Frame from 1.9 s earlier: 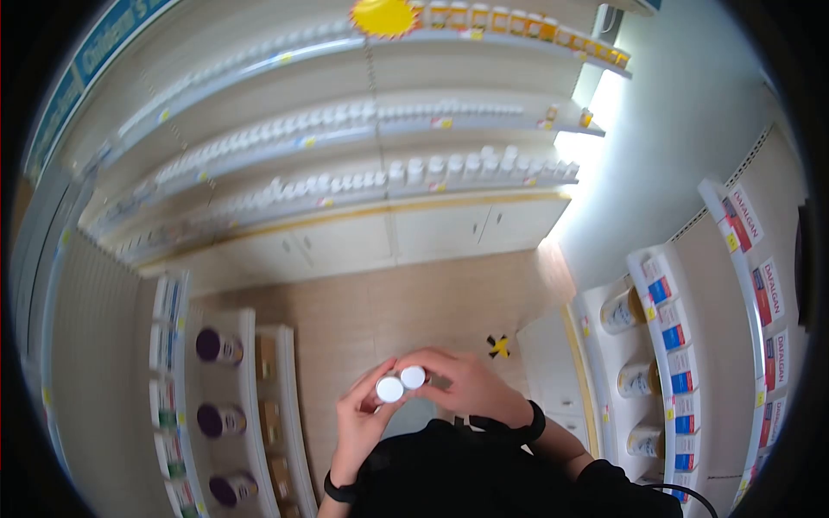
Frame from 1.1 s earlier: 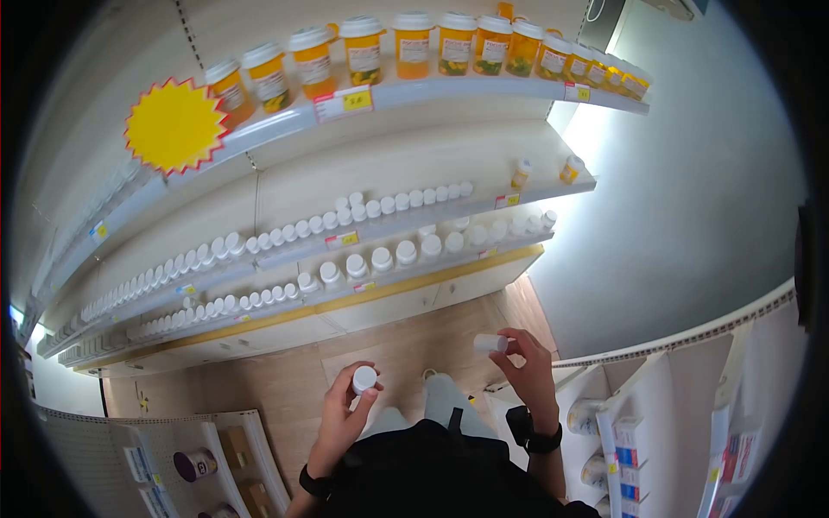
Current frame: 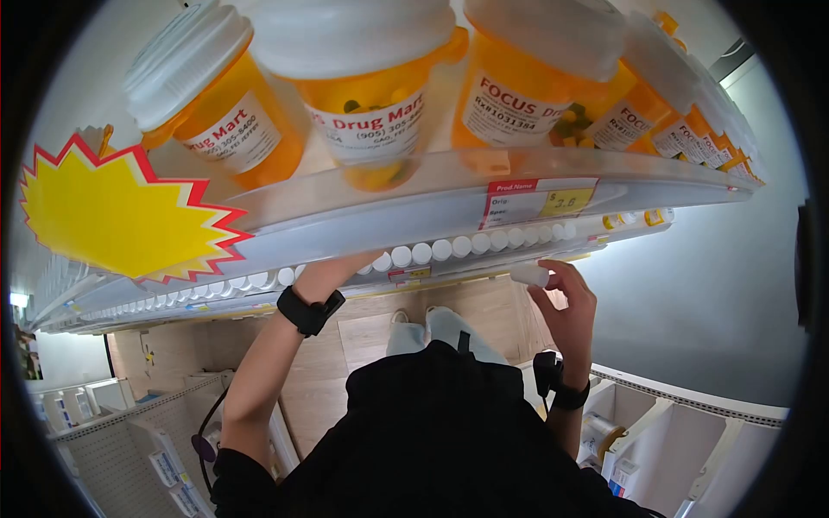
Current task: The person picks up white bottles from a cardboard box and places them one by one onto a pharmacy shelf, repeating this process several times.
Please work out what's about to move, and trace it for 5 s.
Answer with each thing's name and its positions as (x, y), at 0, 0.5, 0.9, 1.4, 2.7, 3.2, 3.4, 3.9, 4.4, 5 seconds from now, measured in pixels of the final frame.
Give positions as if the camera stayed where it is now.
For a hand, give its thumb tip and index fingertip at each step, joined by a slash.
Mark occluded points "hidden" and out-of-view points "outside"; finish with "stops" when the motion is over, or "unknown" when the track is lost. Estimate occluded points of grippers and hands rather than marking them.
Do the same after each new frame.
small white bottle: (530, 275) (538, 255) hidden hidden hidden hidden hidden hidden hidden hidden
right hand: (532, 290)/(543, 264) (541, 268)/(550, 242) (491, 223)/(492, 206) (476, 223)/(471, 217) (543, 214)/(528, 206) (535, 198)/(531, 187) (489, 213)/(487, 201) (438, 234)/(428, 223) (457, 220)/(444, 208) (442, 224)/(437, 218)

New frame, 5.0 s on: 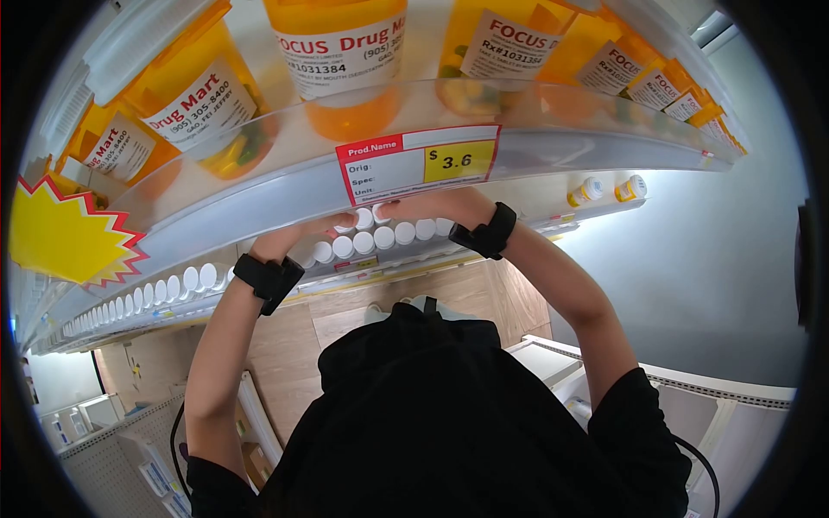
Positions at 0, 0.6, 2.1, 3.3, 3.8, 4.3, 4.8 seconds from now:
left hand: (351, 219)/(352, 206) (342, 217)/(341, 204) (234, 322)/(239, 312) (249, 311)/(254, 299) (242, 329)/(244, 317) (244, 332)/(246, 318) (253, 325)/(255, 311)

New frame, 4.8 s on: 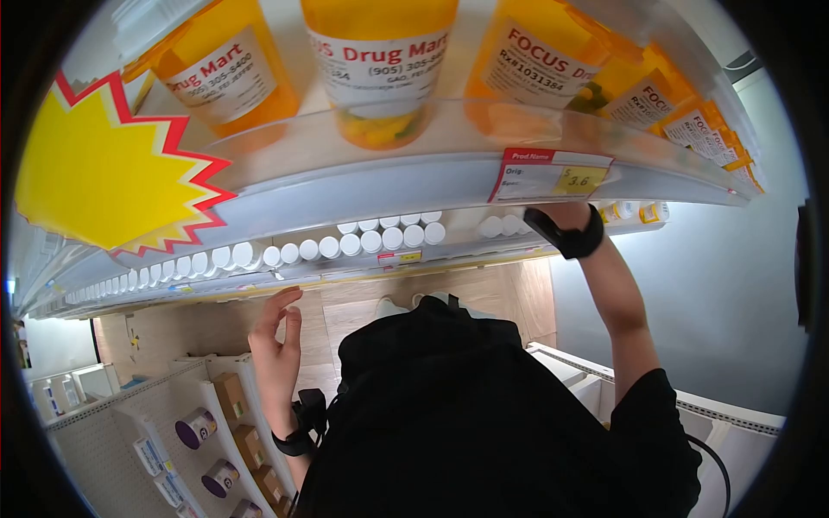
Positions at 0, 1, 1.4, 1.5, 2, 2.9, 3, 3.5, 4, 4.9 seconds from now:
small white bottle: (490, 227) (490, 227) (490, 227) (490, 227) (490, 227) (509, 228) (509, 228) (404, 227) (298, 230) hidden
left hand: (295, 310)/(298, 295) (293, 322)/(295, 307) (287, 328)/(289, 314) (288, 327)/(290, 312) (284, 292)/(289, 277) (312, 208)/(316, 213) (312, 209)/(317, 215) (248, 227)/(268, 227) (202, 270)/(247, 249) (232, 269)/(276, 252)

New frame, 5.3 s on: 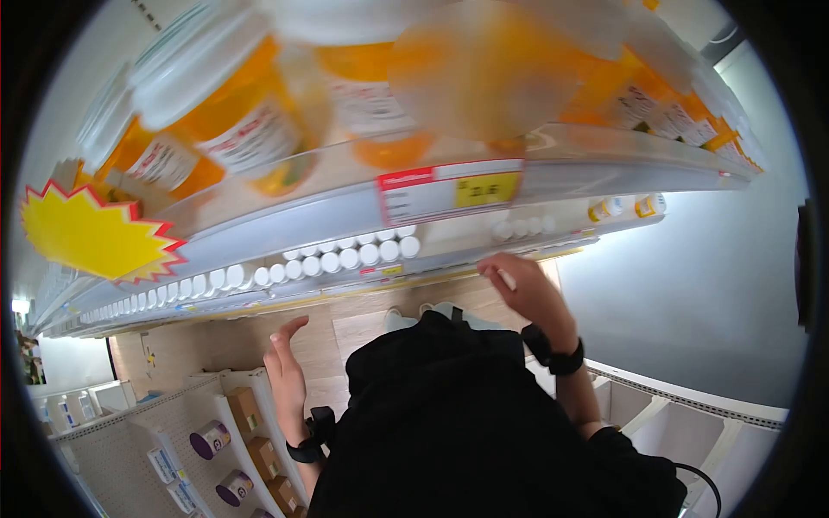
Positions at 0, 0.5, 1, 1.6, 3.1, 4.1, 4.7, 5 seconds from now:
left hand: (272, 331)/(304, 322) (372, 325)/(385, 321) (352, 482)/(359, 465) outside outside outside stops
right hand: (488, 272)/(484, 267) (475, 311)/(466, 306) (439, 411)/(430, 409) outside outside outside/(357, 516) outside outside

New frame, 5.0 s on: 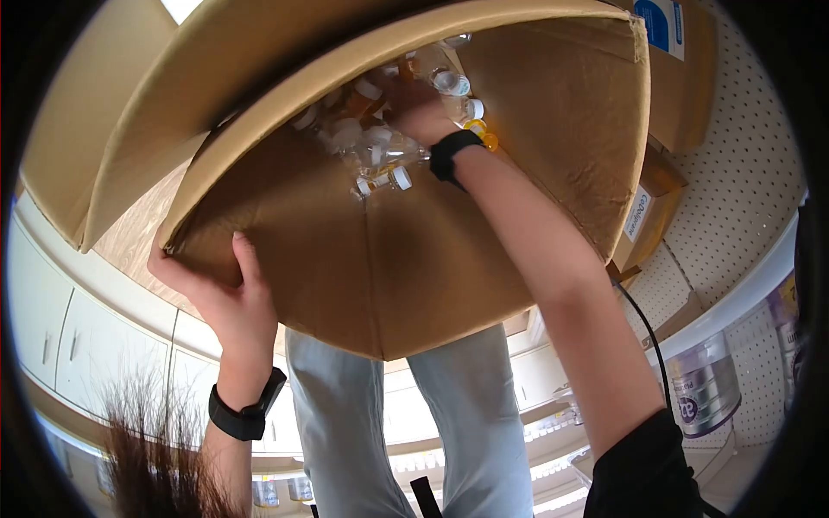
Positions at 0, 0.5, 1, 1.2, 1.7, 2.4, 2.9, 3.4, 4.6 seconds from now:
small white bottle: hidden hidden hidden hidden outside hidden outside outside (468, 514)
left hand: (231, 234)/(167, 219) (234, 233)/(166, 223) (236, 210)/(169, 200) (239, 240)/(182, 212) unknown
right hand: (387, 109)/(372, 79) (392, 98)/(388, 72) (397, 228)/(397, 223) (376, 281)/(370, 273) unknown

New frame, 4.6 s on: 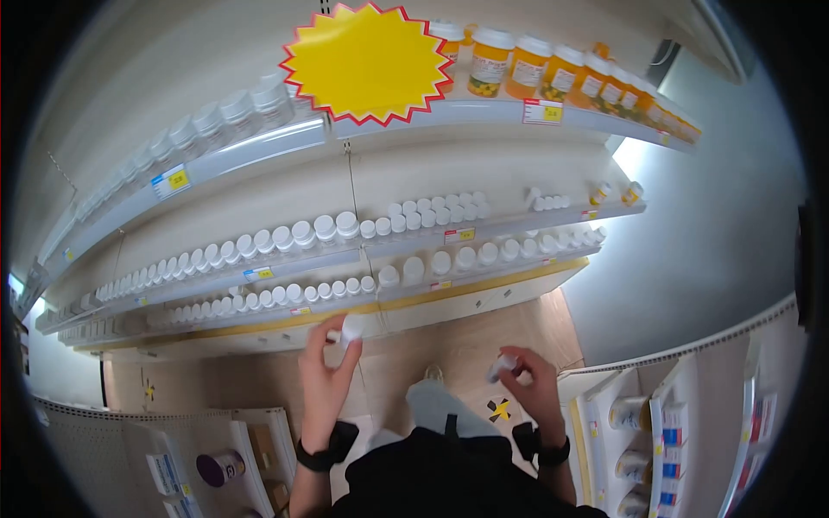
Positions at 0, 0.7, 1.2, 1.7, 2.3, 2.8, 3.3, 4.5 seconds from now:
small white bottle: (351, 330) hidden hidden hidden (445, 198) (430, 213) (473, 205) (507, 196)
small white bottle: (503, 366) (514, 245) (507, 225) (534, 192) (529, 188) (500, 205) stops
left hand: (354, 344)/(337, 314) (373, 210)/(367, 202) unknown
right hand: (503, 376)/(504, 354) (516, 251)/(516, 231) (509, 230)/(510, 212) (529, 197)/(529, 178) (530, 195)/(523, 178) (503, 210)/(496, 197) (510, 208)/(503, 182) (505, 195)/(495, 185)

